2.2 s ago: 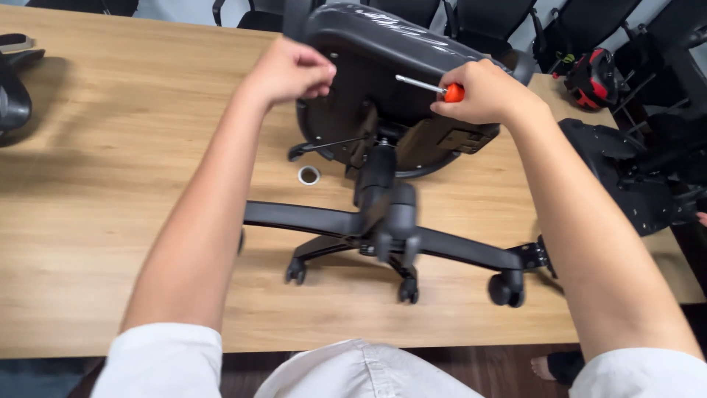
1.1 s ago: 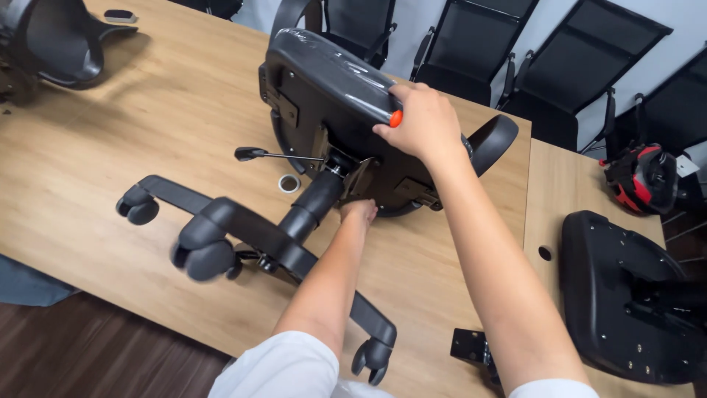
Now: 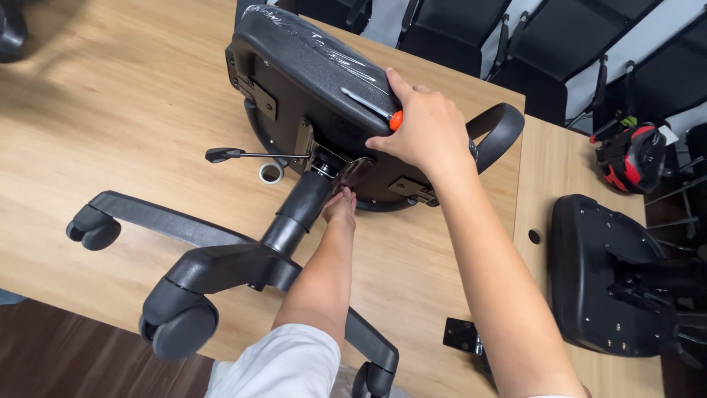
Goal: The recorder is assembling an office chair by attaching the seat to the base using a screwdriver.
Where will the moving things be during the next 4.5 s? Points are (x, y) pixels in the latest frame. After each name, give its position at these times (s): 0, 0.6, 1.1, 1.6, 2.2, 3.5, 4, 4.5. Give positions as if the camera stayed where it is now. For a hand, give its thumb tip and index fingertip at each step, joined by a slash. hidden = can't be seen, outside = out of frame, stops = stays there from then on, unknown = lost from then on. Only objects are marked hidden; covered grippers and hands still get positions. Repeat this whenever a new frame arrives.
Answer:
orange and blue screwdriver: (394, 121) (392, 119) (393, 121) (393, 121) (394, 123) (395, 127) (396, 144) (378, 206)
left hand: (348, 189)/(347, 192) (349, 187)/(346, 188) (352, 190)/(348, 190) (351, 190)/(345, 188) (350, 189)/(347, 188) (347, 190)/(355, 194) (349, 190)/(351, 190) (372, 185)/(375, 201)
right hand: (373, 149)/(391, 70) (375, 146)/(390, 70) (377, 146)/(393, 70) (377, 147)/(394, 71) (379, 149)/(395, 73) (380, 151)/(396, 76) (373, 155)/(395, 94) (374, 182)/(383, 188)

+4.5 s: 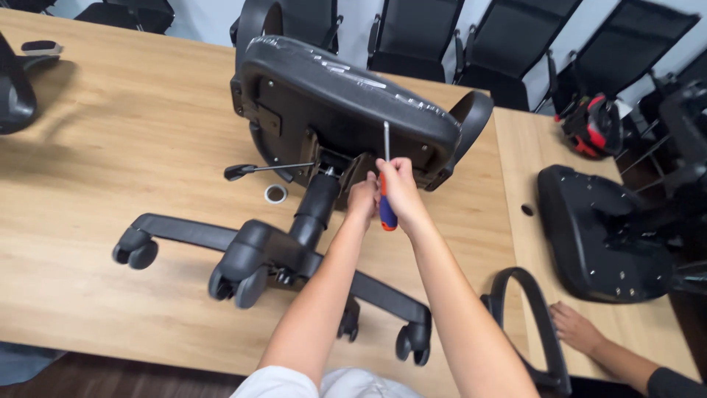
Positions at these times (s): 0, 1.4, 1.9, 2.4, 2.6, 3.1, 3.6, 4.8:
orange and blue screwdriver: (386, 182) (360, 198) (359, 198) (358, 197) (357, 191) (358, 195) (359, 197) (366, 202)
left hand: (374, 175)/(379, 191) (353, 191)/(359, 184) (352, 195)/(361, 198) (352, 202)/(359, 218) (352, 202)/(356, 216) (349, 202)/(362, 208) (354, 204)/(362, 205) (360, 210)/(358, 203)
right hand: (378, 160)/(387, 167) (364, 178)/(354, 181) (369, 174)/(355, 178) (360, 174)/(356, 175) (349, 187)/(354, 191) (355, 186)/(356, 189) (362, 188)/(361, 188) (372, 193)/(363, 190)

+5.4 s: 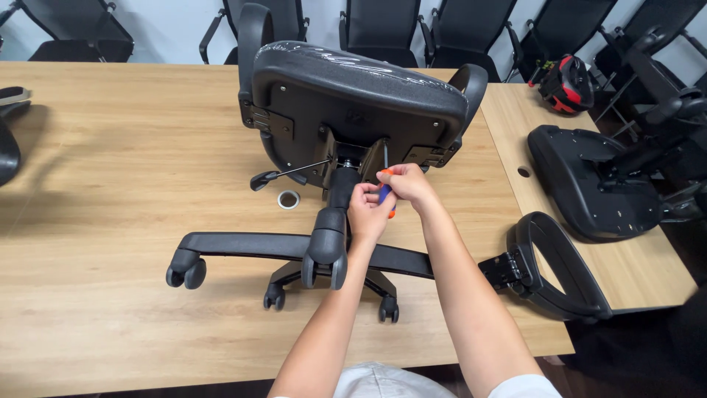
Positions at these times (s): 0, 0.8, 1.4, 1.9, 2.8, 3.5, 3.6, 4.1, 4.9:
orange and blue screwdriver: (387, 178) (337, 159) (322, 163) (323, 161) (323, 157) stops
left hand: (396, 193)/(378, 190) (334, 313)/(344, 292) (317, 177)/(320, 188) (319, 177)/(327, 188) (321, 175)/(327, 187) (325, 175)/(314, 180) (326, 174)/(311, 176) (323, 171)/(312, 169) (322, 165)/(331, 167)
right hand: (379, 174)/(382, 178) (327, 162)/(328, 156) (318, 155)/(318, 162) (321, 150)/(318, 157) (328, 147)/(319, 147) (323, 146)/(325, 154) (327, 145)/(325, 152) (324, 145)/(325, 150) (322, 142)/(319, 147)

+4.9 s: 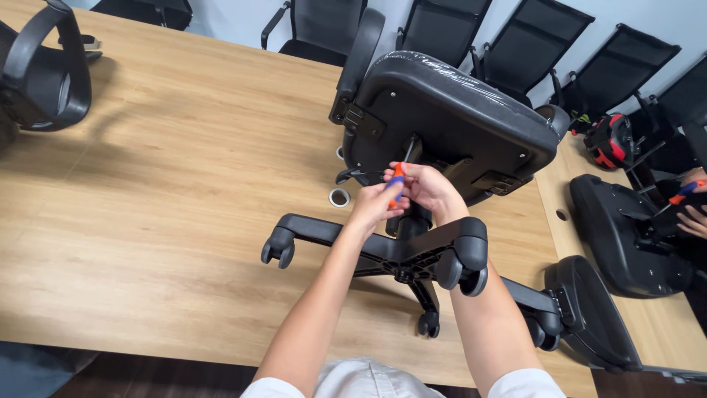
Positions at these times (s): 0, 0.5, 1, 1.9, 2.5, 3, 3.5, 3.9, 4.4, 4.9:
orange and blue screwdriver: (399, 174) (397, 174) (400, 176) (399, 175) (391, 187) (370, 207) (367, 213) (367, 216) (370, 208) (371, 211)
left hand: (402, 185)/(404, 187) (400, 180)/(392, 181) (406, 193)/(399, 176) (397, 180)/(398, 186) (395, 196)/(382, 188) (373, 217)/(369, 218) (369, 224)/(366, 231) (371, 223)/(366, 229) (349, 239)/(342, 243) (371, 217)/(362, 219)
right hand: (400, 163)/(393, 166) (396, 165)/(394, 166) (403, 166)/(401, 165) (402, 167)/(395, 160) (391, 177)/(389, 170) (372, 208)/(370, 210) (366, 205)/(357, 212) stops

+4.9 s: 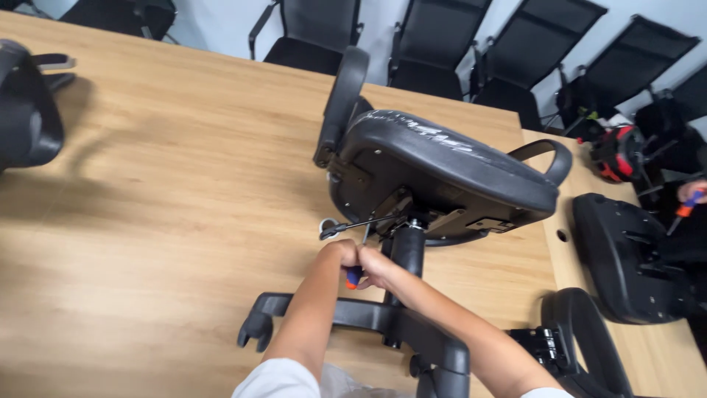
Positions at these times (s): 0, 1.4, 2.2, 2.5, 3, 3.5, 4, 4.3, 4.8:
left hand: (358, 270)/(349, 269) (361, 255)/(349, 252) (360, 250)/(353, 247) (358, 248)/(351, 244) (359, 247)/(350, 244) (356, 247)/(349, 244) (357, 245)/(348, 242) (363, 248)/(362, 246) (362, 246)/(351, 241)
right hand: (355, 245)/(344, 252) (358, 241)/(346, 248) (353, 237)/(343, 246) (355, 238)/(343, 244) (354, 237)/(343, 243) (357, 236)/(347, 244) (357, 235)/(345, 242) (356, 234)/(345, 238) (358, 237)/(349, 243)

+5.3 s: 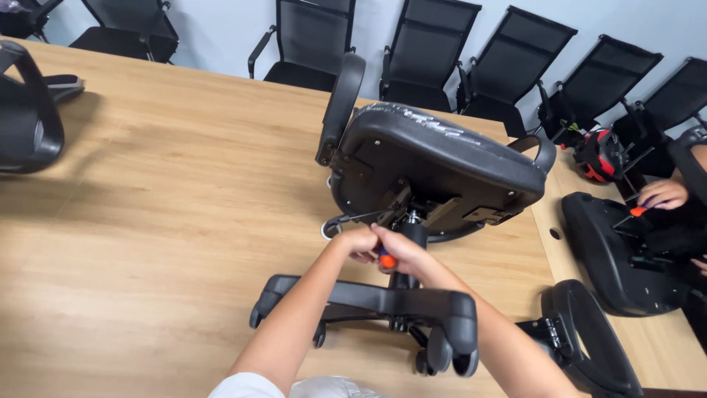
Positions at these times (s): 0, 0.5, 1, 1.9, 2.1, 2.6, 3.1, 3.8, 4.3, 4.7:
orange and blue screwdriver: (384, 248) (421, 246) (453, 268) (408, 254) (408, 256) (420, 255) (414, 258) (398, 253) (407, 259) (411, 256)
left hand: (379, 242)/(382, 250) (415, 243)/(411, 248) (490, 221)/(478, 216) (420, 283)/(410, 267) (424, 284)/(414, 270) (419, 325)/(407, 312) (446, 289)/(432, 283) (406, 276)/(401, 273) (427, 275)/(419, 270) (399, 326)/(391, 316)
right hand: (373, 226)/(370, 241) (417, 251)/(413, 250) (445, 273)/(446, 268) (405, 260)/(397, 254) (408, 263)/(397, 254) (407, 259)/(402, 253) (403, 259)/(396, 256) stops

